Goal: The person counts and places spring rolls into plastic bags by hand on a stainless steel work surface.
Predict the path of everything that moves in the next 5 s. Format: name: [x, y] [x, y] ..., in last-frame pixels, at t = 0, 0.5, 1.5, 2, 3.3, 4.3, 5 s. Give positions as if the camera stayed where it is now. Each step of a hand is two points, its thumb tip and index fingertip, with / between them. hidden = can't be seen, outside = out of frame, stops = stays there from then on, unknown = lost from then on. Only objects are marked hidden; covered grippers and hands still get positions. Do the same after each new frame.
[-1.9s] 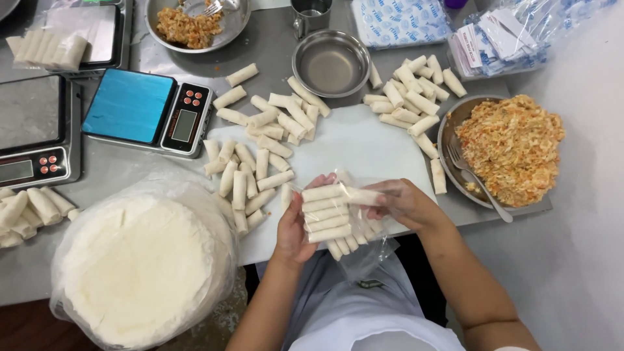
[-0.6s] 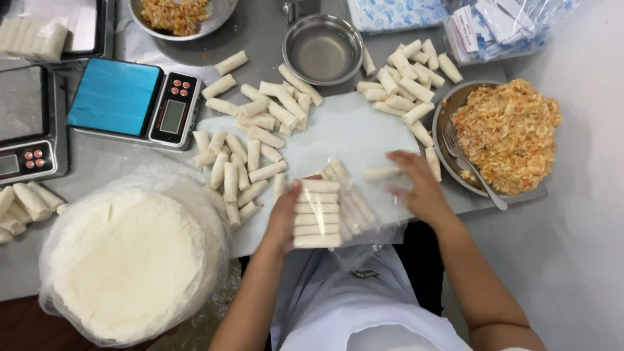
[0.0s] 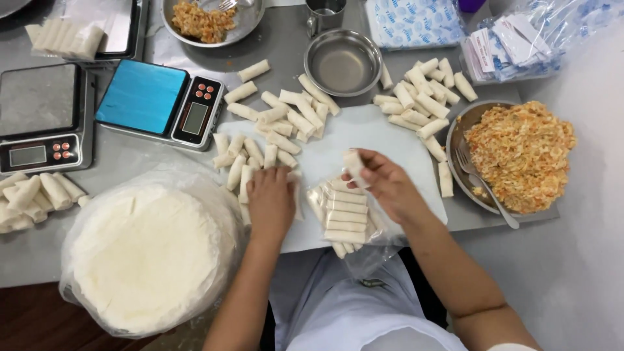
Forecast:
bunch of spring rolls: hidden [293, 195] [272, 235] [275, 217] [284, 233] [286, 189] [311, 193]
left hand: [291, 185]/[289, 172] [295, 188]/[301, 175] [265, 225]/[265, 210] [280, 212]/[264, 198] [275, 225]/[275, 207] [283, 186]/[266, 166] [302, 192]/[289, 170]
right hand: [363, 172]/[355, 153] [304, 210]/[300, 189] [275, 207]/[267, 188] [292, 221]/[283, 199] [403, 140]/[397, 132] [308, 189]/[299, 165] [340, 187]/[336, 169]

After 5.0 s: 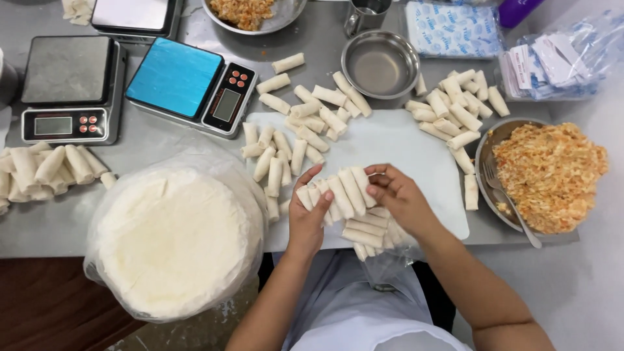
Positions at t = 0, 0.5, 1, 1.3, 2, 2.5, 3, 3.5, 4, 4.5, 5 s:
clear plastic bag of spring rolls: [371, 224] [399, 208] [419, 198] [423, 189] [423, 189] [423, 189] [423, 189] [426, 193] [431, 194] [436, 198] [431, 201]
clear plastic bag of spring rolls: [375, 246] [375, 246] [375, 246] [375, 210] [370, 211] [355, 225] stops
bunch of spring rolls: [337, 194] [363, 208] [534, 194] [560, 222] [486, 272] [495, 266] [476, 285] [468, 289] [438, 293] [439, 258] [431, 239]
left hand: [329, 192]/[316, 168] [348, 213]/[352, 191] [403, 198]/[423, 181] [439, 267]/[442, 231] [412, 267]/[433, 243] [426, 249]/[432, 241] [433, 253]/[431, 253] [442, 247]/[434, 246] [445, 240]/[446, 240] [449, 250]/[449, 255] [444, 256]/[450, 254]
right hand: [368, 191]/[365, 172] [355, 244]/[403, 191] [521, 213]/[567, 189] [542, 239]/[600, 220] [496, 298]/[501, 248] [502, 291]/[516, 250] [489, 311]/[487, 255] [484, 318]/[478, 260] [456, 316]/[442, 258] [428, 276]/[452, 248] [435, 261]/[452, 237]

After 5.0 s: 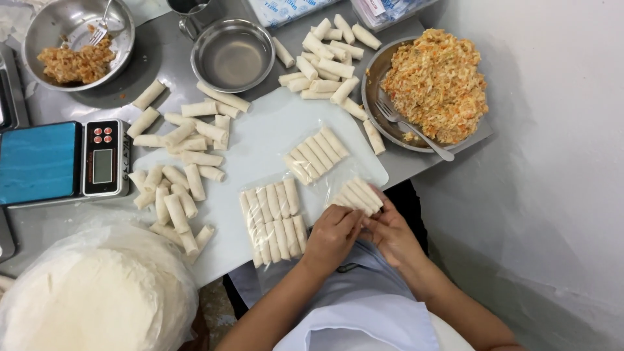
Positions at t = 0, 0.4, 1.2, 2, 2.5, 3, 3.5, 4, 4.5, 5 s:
bunch of spring rolls: [358, 198] [340, 183] [337, 185] [337, 185] [337, 185] hidden hidden hidden hidden hidden
bunch of spring rolls: hidden hidden hidden hidden [215, 190] [234, 211] [209, 202] [215, 198] [212, 204] [230, 205]
left hand: [359, 214]/[361, 210] [372, 225]/[376, 218] [346, 226]/[352, 217] [196, 208]/[154, 197] [214, 189]/[208, 169] [225, 205]/[226, 189] [202, 193]/[197, 181] [208, 188]/[204, 175] [221, 197]/[200, 186] [232, 197]/[218, 181]
right hand: [366, 218]/[375, 187] [349, 209]/[365, 169] [346, 204]/[363, 162] [349, 133]/[347, 111] [289, 130]/[276, 116] [229, 168]/[226, 171] [210, 133]/[215, 114] [235, 182]/[227, 158] [235, 171]/[228, 157] [261, 176]/[250, 160]

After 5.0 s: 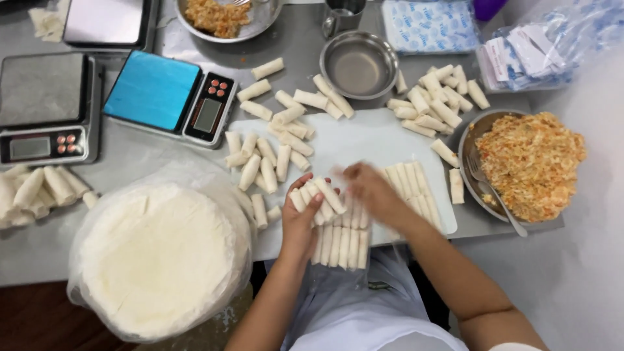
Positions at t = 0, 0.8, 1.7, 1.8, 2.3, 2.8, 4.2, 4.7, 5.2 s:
bunch of spring rolls: [317, 199] [341, 191] [293, 196] [292, 197] [293, 203] [283, 220] [449, 192] [379, 222] [399, 260]
clear plastic bag: hidden hidden [401, 26] [399, 27] [404, 27] [391, 25] [340, 212] [341, 205] [349, 196]
left hand: [324, 193]/[311, 173] [341, 191]/[327, 167] [297, 194]/[282, 175] [297, 195]/[282, 176] [297, 202]/[283, 184] [287, 217]/[273, 201] [342, 277]/[343, 268] [353, 207]/[360, 208] [362, 226]/[380, 188]
right hand: [351, 183]/[341, 164] [358, 195]/[364, 172] [404, 33]/[408, 25] [422, 38]/[403, 37] [409, 24]/[417, 40] [409, 29]/outside [449, 211]/[477, 169] [379, 244]/[391, 195] [412, 283]/[393, 222]

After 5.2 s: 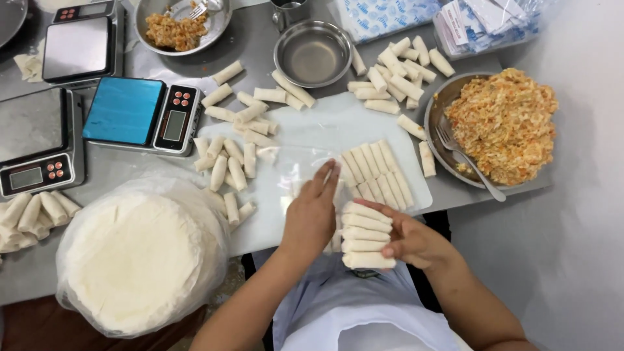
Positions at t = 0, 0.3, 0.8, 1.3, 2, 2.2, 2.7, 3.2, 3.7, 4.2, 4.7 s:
bunch of spring rolls: [368, 235] [370, 191] [359, 188] [360, 169] [355, 195] [329, 221] [249, 198] [309, 206] [332, 219] [335, 217] [322, 187]
clear plastic bag: [307, 177] [313, 174] [327, 166] [344, 149] [369, 205] [353, 222] [261, 191] [326, 202] [345, 214] [347, 215] [330, 185]
spring roll: hidden hidden hidden hidden hidden hidden [388, 101] [352, 183] [366, 191] [340, 191] hidden
left hand: [325, 206]/[335, 166] [334, 203]/[346, 175] [350, 213]/[363, 185] [378, 219]/[392, 205] [329, 205]/[344, 182] [318, 215]/[334, 198] [217, 191]/[239, 165] [284, 189]/[312, 170] [305, 193]/[338, 184] [315, 178]/[356, 187] [259, 117]/[243, 103]
right hand: [379, 256]/[361, 199] [370, 206]/[379, 169] [364, 202]/[368, 179] [357, 203]/[379, 164] [367, 214]/[371, 167] [351, 246]/[328, 196] [381, 120]/[392, 100] [362, 189]/[356, 170] [376, 206]/[382, 185] [360, 209]/[348, 178] [379, 88]/[380, 79]

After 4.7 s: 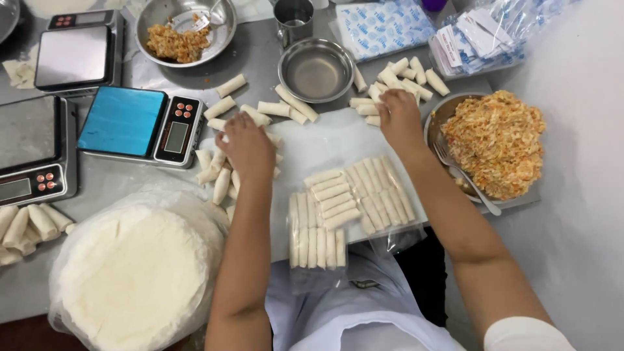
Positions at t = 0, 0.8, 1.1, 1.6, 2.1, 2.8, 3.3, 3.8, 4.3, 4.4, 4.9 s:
bunch of spring rolls: hidden [319, 168] [307, 162] [302, 169] [295, 168] [297, 175] [308, 169] [308, 174] [299, 178] [300, 177] [316, 186]
left hand: [262, 129]/[245, 115] [316, 159]/[320, 149] [312, 155]/[309, 141] [307, 162]/[302, 149] [306, 167]/[291, 148] [305, 172]/[289, 154] [309, 169]/[293, 151] [312, 173]/[293, 153] [303, 178]/[287, 159] [305, 178]/[287, 160] [322, 188]/[299, 164]
right hand: [380, 104]/[380, 96] [356, 126]/[354, 116] [355, 125]/[356, 115] [352, 129]/[337, 116] [354, 139]/[351, 128] [359, 111]/[359, 88] [331, 164]/[331, 147] [342, 166]/[330, 152] [378, 115]/[390, 106] [357, 138]/[364, 119] [345, 193]/[348, 167]

